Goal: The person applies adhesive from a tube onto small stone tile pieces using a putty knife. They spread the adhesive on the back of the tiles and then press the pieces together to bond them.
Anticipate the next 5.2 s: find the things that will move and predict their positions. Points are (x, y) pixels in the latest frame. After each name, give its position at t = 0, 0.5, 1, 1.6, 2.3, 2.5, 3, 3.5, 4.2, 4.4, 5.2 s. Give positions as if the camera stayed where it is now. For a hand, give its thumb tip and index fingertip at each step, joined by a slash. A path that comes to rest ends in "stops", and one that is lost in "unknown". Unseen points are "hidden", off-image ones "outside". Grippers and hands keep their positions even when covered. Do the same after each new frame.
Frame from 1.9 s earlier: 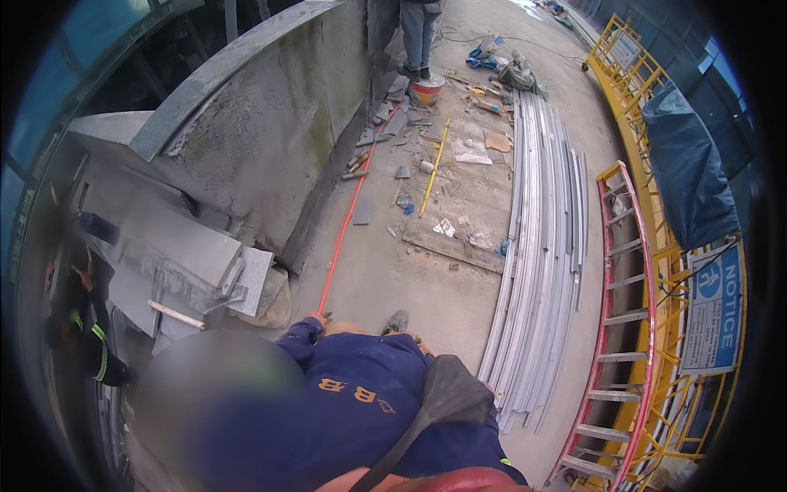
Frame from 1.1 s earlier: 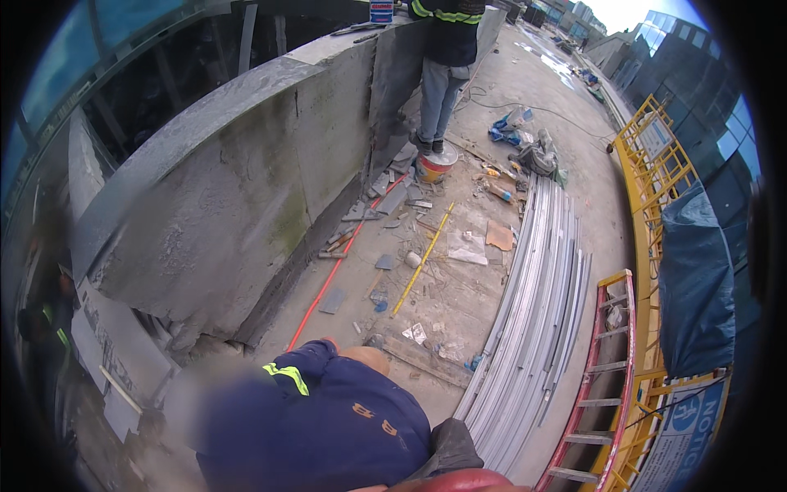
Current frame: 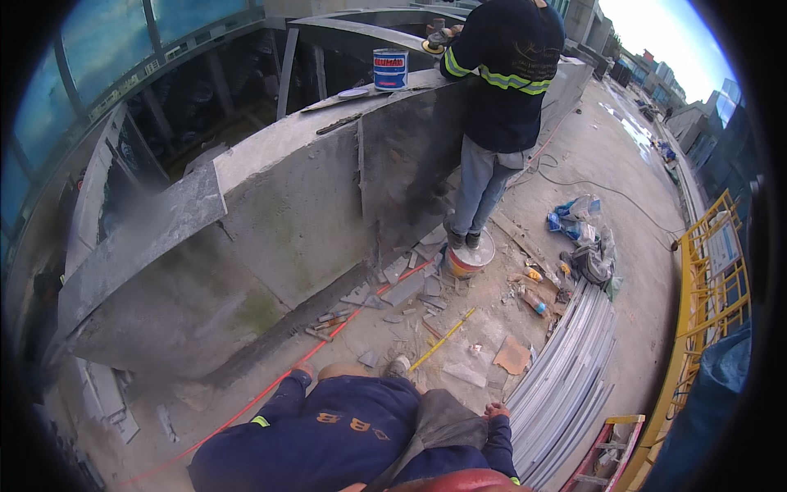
left hand: (312, 372)/(308, 369) (281, 186)/(278, 180) (271, 159)/(268, 155) (270, 167)/(268, 163) stops
right hand: (485, 405)/(490, 401) (478, 381)/(483, 380) (479, 341)/(487, 342) (461, 325)/(467, 326) (460, 324)/(466, 326) (462, 333)/(469, 330) (462, 318)/(469, 320) (461, 321)/(469, 322) (461, 331)/(469, 333) (461, 326)/(469, 326) (460, 323)/(469, 324)

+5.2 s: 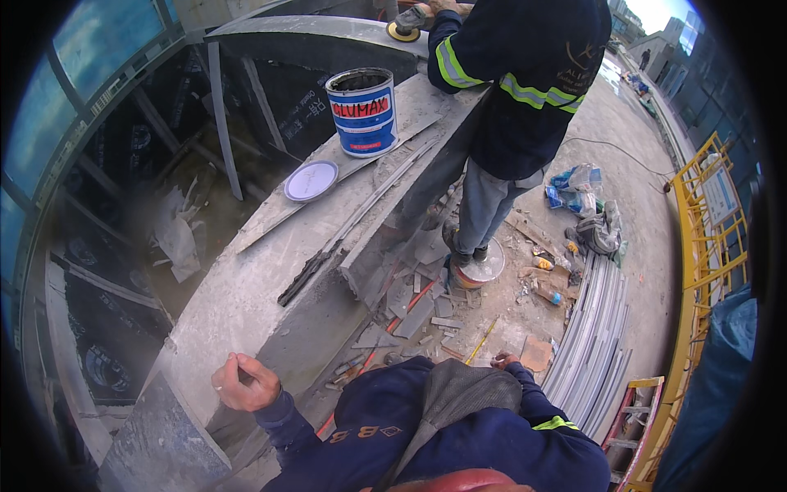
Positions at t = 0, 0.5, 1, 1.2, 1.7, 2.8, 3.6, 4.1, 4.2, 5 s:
left hand: (235, 355)/(229, 355) (236, 356)/(230, 356) (236, 357)/(231, 357) (237, 357)/(232, 357) (238, 357)/(233, 357) (238, 359)/(233, 359) (248, 359)/(241, 358) (255, 365)/(247, 364) (257, 367)/(251, 370) (278, 397)/(271, 400)
right hand: (488, 364)/(496, 359) (488, 363)/(495, 360) (488, 361)/(496, 358) (490, 361)/(497, 357) (491, 359)/(498, 355) (491, 360)/(499, 357) (495, 348)/(500, 342) (490, 334)/(495, 327) (490, 332)/(495, 326) (488, 325)/(492, 317)

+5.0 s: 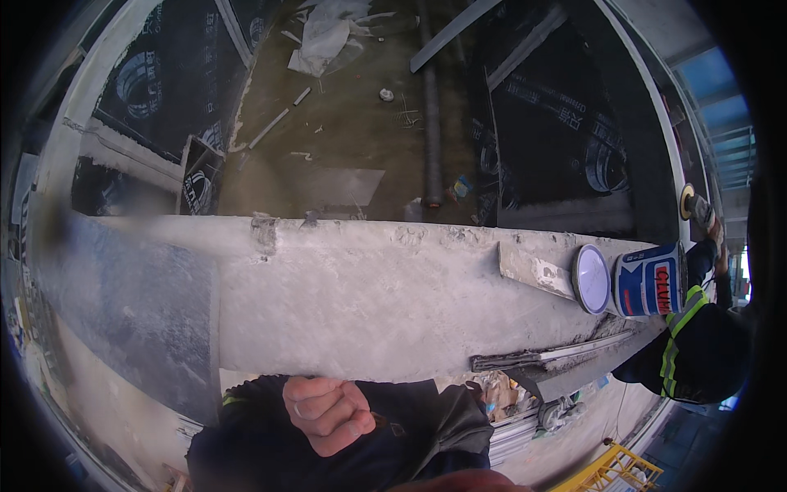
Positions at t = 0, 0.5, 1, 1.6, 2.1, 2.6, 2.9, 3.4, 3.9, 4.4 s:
left hand: (362, 419)/(356, 422) (331, 411)/(331, 415) (320, 376)/(311, 385) (301, 323)/(288, 321) (527, 380)/(533, 374) (402, 331)/(398, 322) (481, 337)/(477, 332) (530, 357)/(525, 353) (538, 337)/(535, 333) (548, 324)/(546, 322)
right hand: (456, 385)/(462, 382) (453, 393)/(459, 390) (436, 405)/(441, 405) (436, 418)/(441, 417) (452, 430)/(452, 429) (405, 451)/(404, 450) (421, 445)/(418, 445) (505, 438)/(502, 438) (563, 416)/(560, 416) (532, 424)/(529, 426)

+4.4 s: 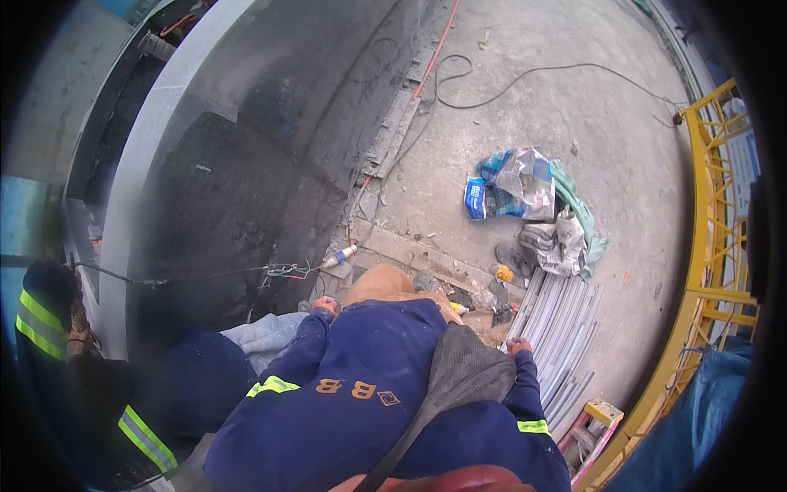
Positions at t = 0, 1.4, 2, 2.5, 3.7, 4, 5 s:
putty knife with rough gray blade: hidden outside outside outside outside (465, 8) (529, 279)
putty knife with shiny spotted blade: hidden outside outside outside outside outside (487, 253)
left hand: (334, 302)/(334, 301) (382, 137)/(379, 138) outside outside outside outside/(451, 7) (512, 255)/(506, 279)
right hand: (505, 340)/(510, 339) (542, 147)/(547, 151) outside outside outside outside (485, 234)/(482, 278)

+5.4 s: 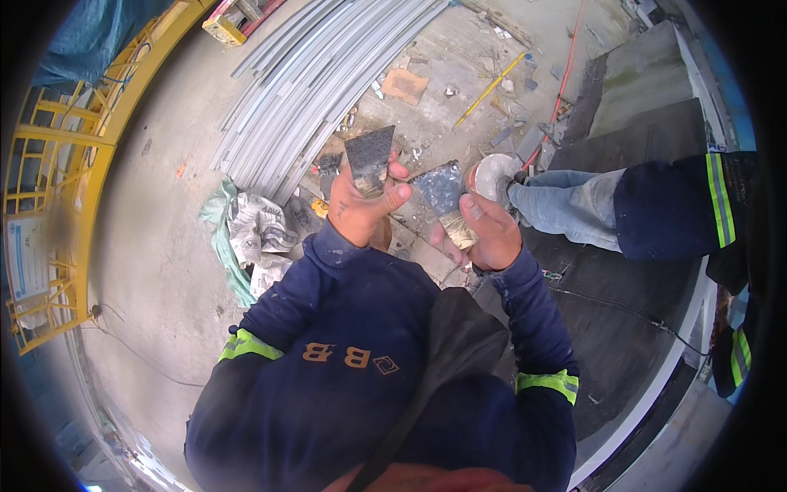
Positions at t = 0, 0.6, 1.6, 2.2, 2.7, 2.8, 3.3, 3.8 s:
putty knife with rough gray blade: (370, 160) (384, 20) outside outside (619, 14) (634, 26) (647, 63) (651, 74)
putty knife with shiny spotted blade: (445, 200) (435, 31) outside (629, 60) (690, 136) (688, 140) (691, 109) (691, 138)
left hand: (407, 184)/(391, 151) (411, 28)/(402, 18) outside outside (617, 18)/(617, 21) (630, 29)/(631, 32) (644, 62)/(643, 66) (648, 73)/(646, 77)
right hand: (466, 198)/(434, 205) (444, 36)/(439, 49) outside (632, 61)/(628, 60) (691, 135)/(682, 132) (686, 135)/(675, 131) (691, 113)/(684, 100) (692, 134)/(679, 130)

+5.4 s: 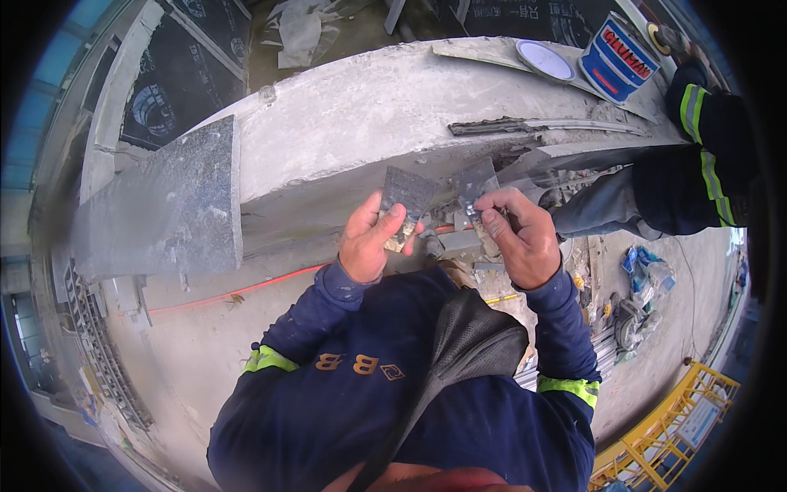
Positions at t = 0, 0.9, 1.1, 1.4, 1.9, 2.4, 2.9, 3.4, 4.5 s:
putty knife with rough gray blade: (405, 204) (390, 216) (391, 220) (464, 170) (409, 116) (364, 148) (369, 149) (363, 136) (350, 127)
putty knife with shiny spotted blade: (481, 199) (412, 242) (369, 176) (319, 171) (319, 139) (323, 145) stops
left hand: (396, 202)/(411, 197) (373, 216)/(397, 190) (358, 194)/(375, 179) (324, 178)/(303, 152) (320, 151)/(299, 119) (337, 175)/(317, 155) (340, 174)/(322, 167) (343, 175)/(325, 166) (346, 175)/(328, 170)
right hand: (489, 215)/(487, 204) (410, 218)/(425, 220) (419, 211)/(432, 210) (480, 130)/(454, 139) (410, 123)/(410, 96) (369, 171)/(364, 135) (372, 170)/(366, 136) (368, 164)/(363, 132) (350, 140)/(349, 112)

